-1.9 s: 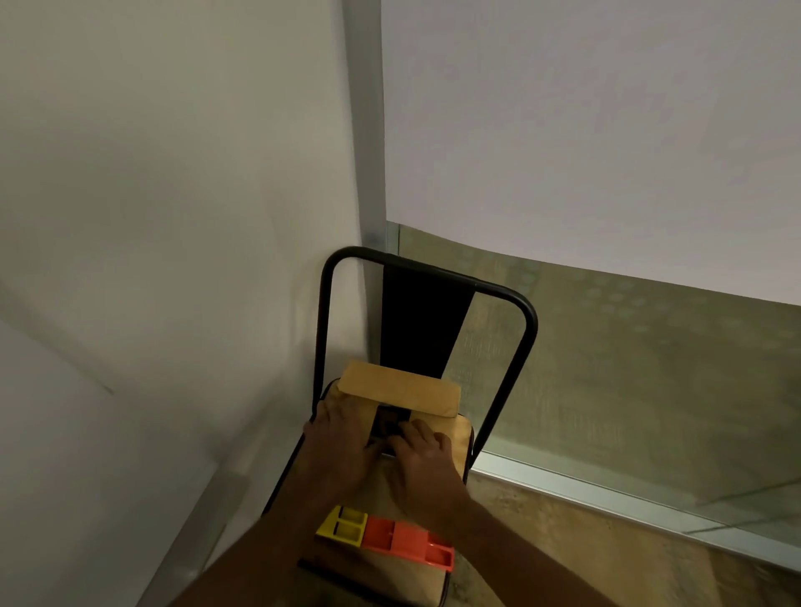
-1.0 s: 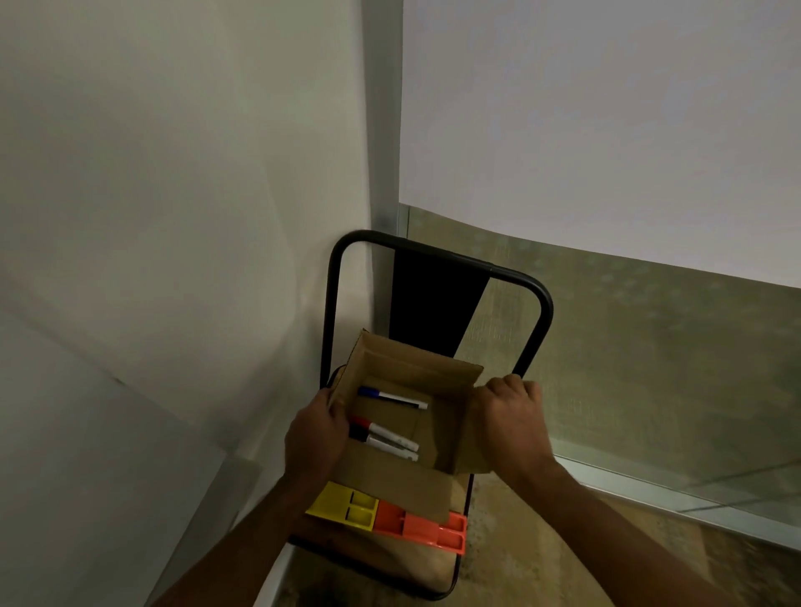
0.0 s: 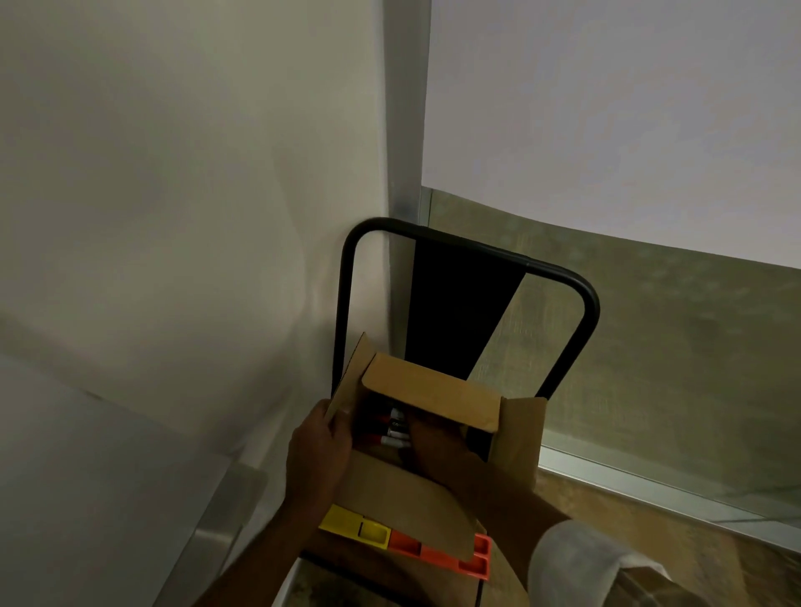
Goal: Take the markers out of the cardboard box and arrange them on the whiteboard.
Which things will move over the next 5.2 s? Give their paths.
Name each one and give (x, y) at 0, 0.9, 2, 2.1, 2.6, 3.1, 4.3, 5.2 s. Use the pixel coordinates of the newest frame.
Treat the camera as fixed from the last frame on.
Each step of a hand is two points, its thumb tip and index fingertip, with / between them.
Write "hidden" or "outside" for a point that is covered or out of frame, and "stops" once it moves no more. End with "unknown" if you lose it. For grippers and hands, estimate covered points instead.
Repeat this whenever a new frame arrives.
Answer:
cardboard box: (425, 444) (425, 440) (428, 385) (428, 385) (428, 385) hidden hidden hidden
pair of red and blue markers: (393, 424) (389, 418) outside outside hidden hidden hidden hidden
pair of red and blue markers: (389, 439) (389, 426) outside outside hidden hidden hidden hidden
left hand: (343, 406)/(344, 409) (353, 405)/(344, 389) outside outside unknown
right hand: (393, 421)/(394, 416) (396, 432)/(400, 432) outside outside unknown

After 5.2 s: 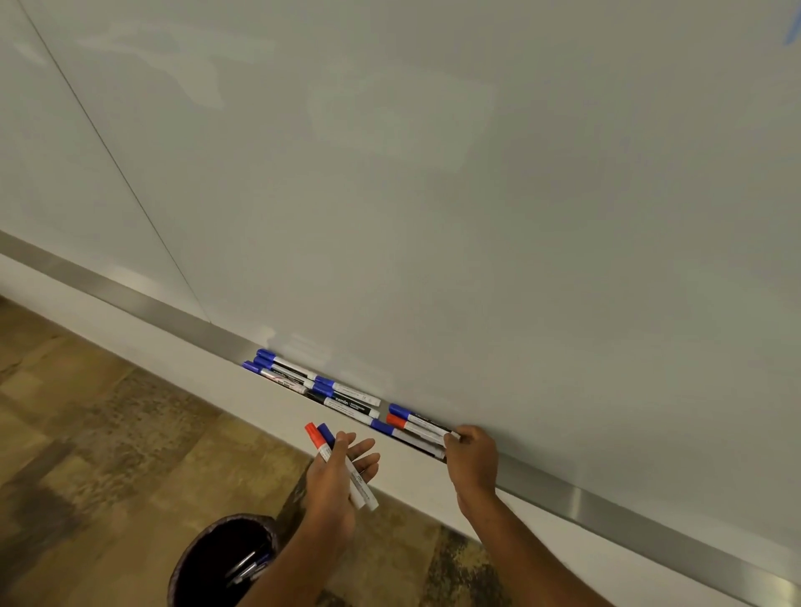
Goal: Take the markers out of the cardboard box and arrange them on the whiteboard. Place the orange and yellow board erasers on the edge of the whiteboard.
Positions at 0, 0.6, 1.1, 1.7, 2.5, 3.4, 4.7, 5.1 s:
pair of red and blue markers: (343, 466) (352, 467) (402, 455) (507, 461) (492, 471) (491, 471) (510, 487) (510, 487)
left hand: (346, 435)/(357, 441) (355, 437)/(367, 440) (398, 425)/(423, 429) (476, 470)/(481, 482) (509, 519)/(492, 476) (514, 495)/(499, 465) unknown
right hand: (450, 439)/(447, 437) (458, 450)/(448, 441) (440, 483)/(436, 478) (533, 487)/(535, 476) (531, 481)/(526, 479) (540, 478)/(539, 465) unknown

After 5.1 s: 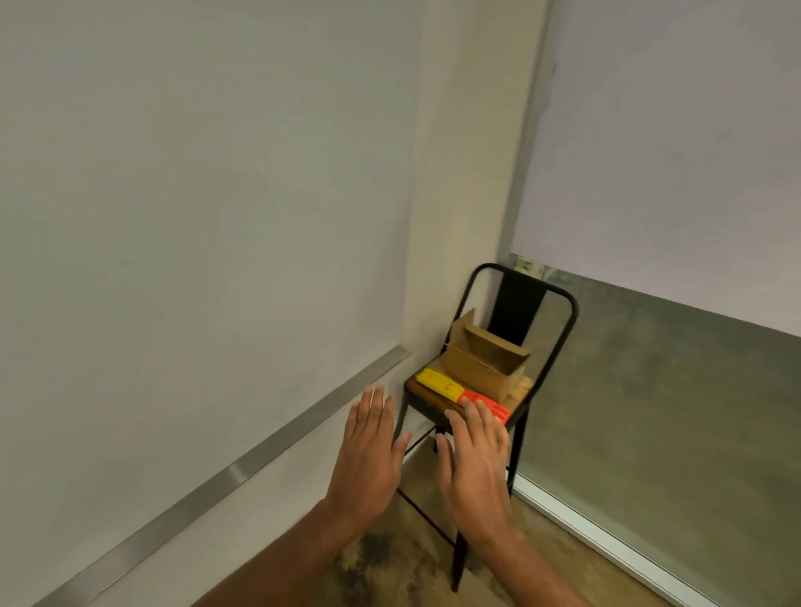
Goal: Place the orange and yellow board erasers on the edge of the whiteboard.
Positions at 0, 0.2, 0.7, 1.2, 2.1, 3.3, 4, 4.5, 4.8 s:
orange board eraser: (484, 407) (484, 407) (484, 407) (479, 403) (428, 378) (103, 551) (91, 571) stops
left hand: (408, 432)/(394, 397) (425, 403)/(414, 371) (469, 390)/(466, 367) (481, 418)/(480, 393) (425, 389)/(423, 375) (79, 590)/(80, 572) outside/(67, 598) (215, 475)/(194, 459) (337, 402)/(316, 382)
right hand: (444, 436)/(447, 415) (463, 413)/(465, 395) (499, 392)/(500, 380) (486, 422)/(492, 402) (445, 384)/(440, 370) (139, 549)/(124, 522) (146, 553)/(137, 550) (236, 461)/(238, 445) (353, 390)/(353, 383)

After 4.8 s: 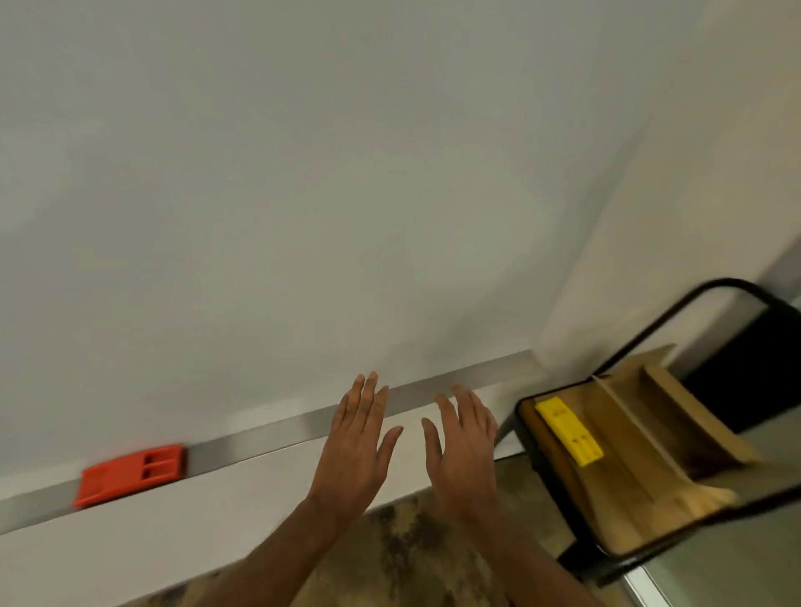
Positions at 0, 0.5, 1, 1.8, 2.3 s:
yellow board eraser: (569, 431) (567, 426) (554, 427) (367, 408) (250, 439)
left hand: (399, 426)/(385, 384) (561, 432)/(548, 399) (560, 433)/(552, 401) (353, 426)/(354, 412) (214, 470)/(217, 458)
right hand: (427, 419)/(436, 401) (579, 446)/(591, 427) (567, 448)/(579, 425) (386, 428)/(378, 389) (256, 455)/(245, 421)

